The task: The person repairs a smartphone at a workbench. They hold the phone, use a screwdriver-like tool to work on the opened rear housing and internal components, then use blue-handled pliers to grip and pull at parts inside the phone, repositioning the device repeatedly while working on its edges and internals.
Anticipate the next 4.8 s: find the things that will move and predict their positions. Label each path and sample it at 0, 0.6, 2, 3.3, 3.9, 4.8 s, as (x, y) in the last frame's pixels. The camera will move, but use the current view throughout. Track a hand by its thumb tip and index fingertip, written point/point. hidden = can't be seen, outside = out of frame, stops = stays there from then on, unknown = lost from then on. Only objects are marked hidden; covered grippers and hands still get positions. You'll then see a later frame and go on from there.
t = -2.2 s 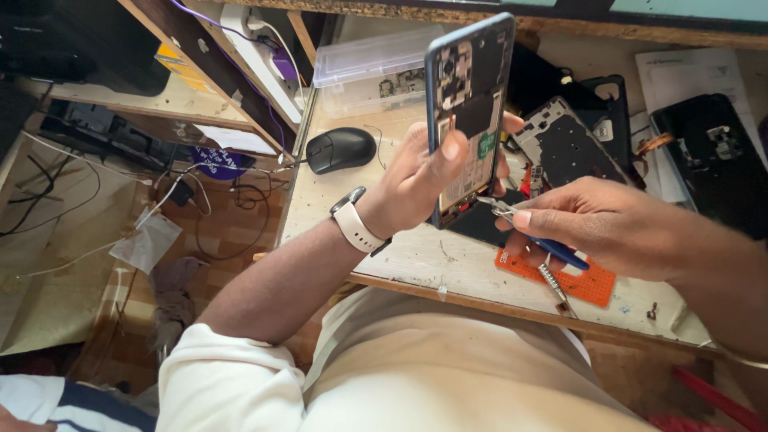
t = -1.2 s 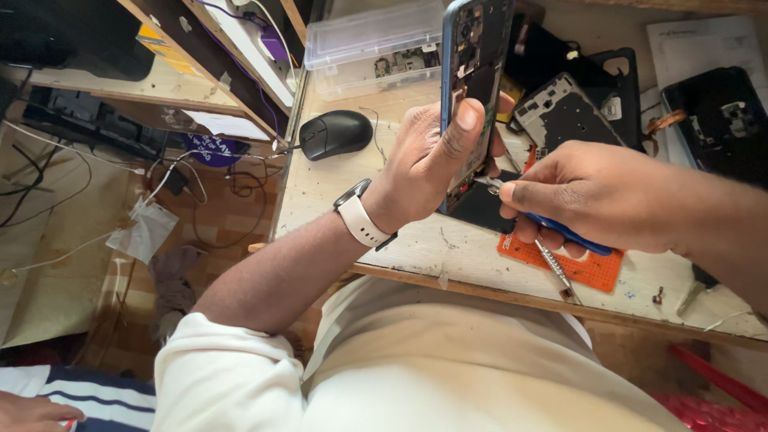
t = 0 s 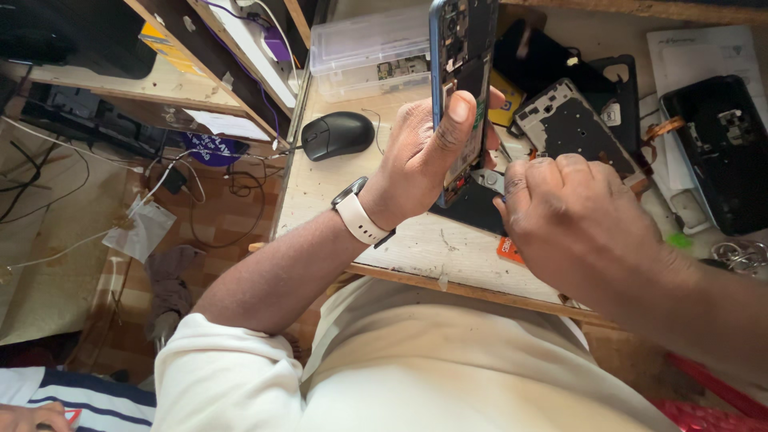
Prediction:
opened smartphone with exposed internals: (464, 86) (445, 86) (471, 112) (479, 114) (486, 114) (472, 91)
blue-handled pliers: (502, 190) (561, 215) (539, 234) (540, 229) (528, 230) (502, 186)
left hand: (458, 100)/(501, 109) (414, 79)/(500, 94) (448, 169)/(507, 112) (451, 168)/(513, 123) (478, 169)/(513, 132) (470, 131)/(506, 105)
right hand: (508, 205)/(529, 179) (554, 213)/(558, 232) (522, 194)/(515, 246) (520, 196)/(518, 248) (500, 194)/(513, 240) (525, 194)/(555, 182)

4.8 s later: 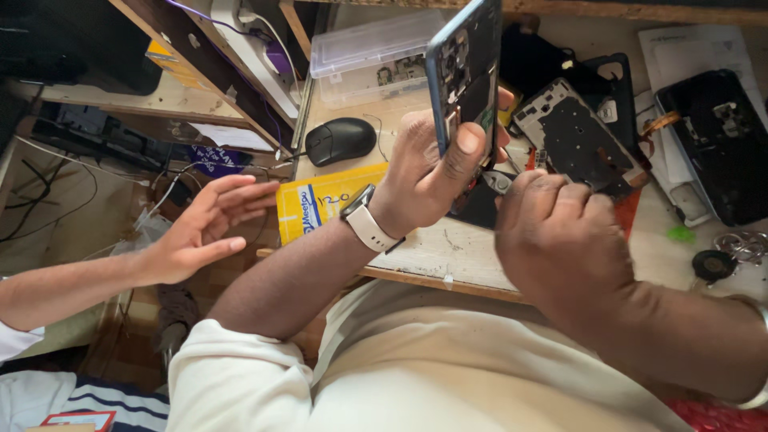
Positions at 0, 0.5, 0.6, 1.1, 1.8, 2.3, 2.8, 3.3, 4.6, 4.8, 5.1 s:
opened smartphone with exposed internals: (472, 94) (421, 76) (423, 79) (457, 107) (494, 131) (502, 138) (488, 130) (486, 127) (461, 97) (450, 95) (454, 107)
blue-handled pliers: (504, 186) (536, 171) (525, 199) (507, 228) (516, 231) (520, 237) (522, 238) (521, 237) (519, 186) (533, 223) (517, 238)
left hand: (472, 131)/(505, 107) (404, 92)/(478, 57) (405, 105)/(480, 70) (437, 158)/(490, 90) (475, 199)/(515, 136) (481, 206)/(513, 158) (468, 184)/(514, 122) (464, 173)/(515, 120) (459, 139)/(501, 94) (422, 121)/(497, 83) (419, 134)/(502, 99)
right hand: (527, 192)/(556, 180) (527, 150)/(507, 177) (514, 191)/(497, 219) (491, 213)/(499, 247) (491, 213)/(510, 247) (492, 217)/(516, 252) (494, 220)/(515, 253) (490, 219)/(519, 255) (564, 203)/(572, 207) (501, 215)/(514, 242) (504, 224)/(520, 263)

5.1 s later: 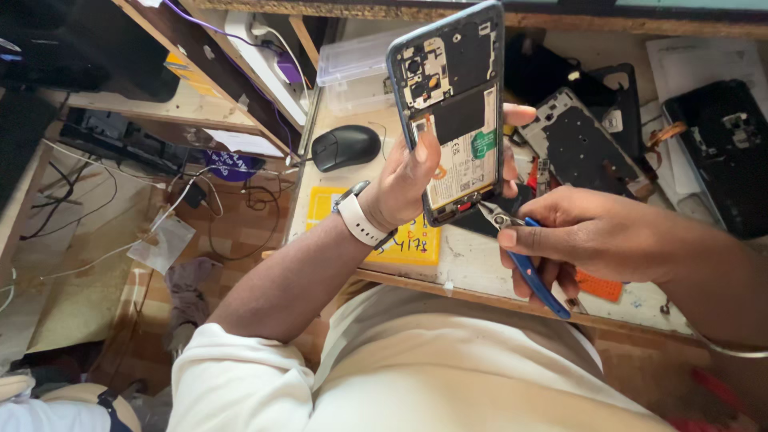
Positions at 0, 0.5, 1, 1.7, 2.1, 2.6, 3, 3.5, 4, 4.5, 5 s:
opened smartphone with exposed internals: (454, 115) (470, 130) (497, 140) (482, 112) (435, 103) (446, 109) (442, 109) (483, 92) (447, 210) (459, 172) (457, 170)
blue-handled pliers: (521, 247) (522, 245) (524, 248) (505, 194) (591, 146) (568, 178) (566, 175) (608, 124) (572, 133) (669, 110) (646, 115)
left hand: (417, 142)/(503, 108) (443, 181)/(507, 120) (472, 195)/(524, 157) (487, 154)/(512, 121) (467, 127)/(503, 79) (489, 143)/(521, 84) (482, 144)/(509, 92) (334, 29)/(477, 81) (474, 128)/(511, 200) (449, 95)/(519, 106) (446, 85)/(516, 123)
right hand: (506, 233)/(524, 273) (502, 229)/(521, 268) (492, 231)/(519, 267) (557, 208)/(568, 198) (547, 166)/(538, 161) (522, 207)/(518, 187) (516, 202)/(517, 185) (578, 118)/(573, 109) (535, 158)/(534, 146) (676, 105)/(645, 86) (663, 101)/(625, 94)

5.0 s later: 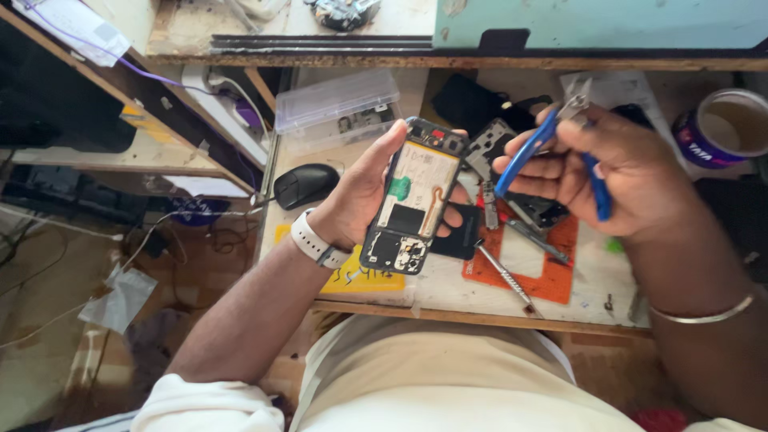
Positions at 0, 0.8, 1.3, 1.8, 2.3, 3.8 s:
opened smartphone with exposed internals: (413, 197) (417, 201) (418, 209) (420, 195) (426, 182) (427, 203)
blue-handled pliers: (562, 138) (488, 204) (492, 181) (495, 195) (528, 170) (488, 174)
left hand: (394, 123)/(459, 152) (388, 112)/(484, 149) (405, 132)/(470, 175) (385, 108)/(479, 149) (403, 114)/(468, 146) (403, 158)/(449, 118)
right hand: (572, 126)/(543, 122) (485, 209)/(468, 214) (480, 184)/(465, 186) (480, 216)/(464, 205) (524, 208)/(493, 186) (471, 196)/(493, 147)

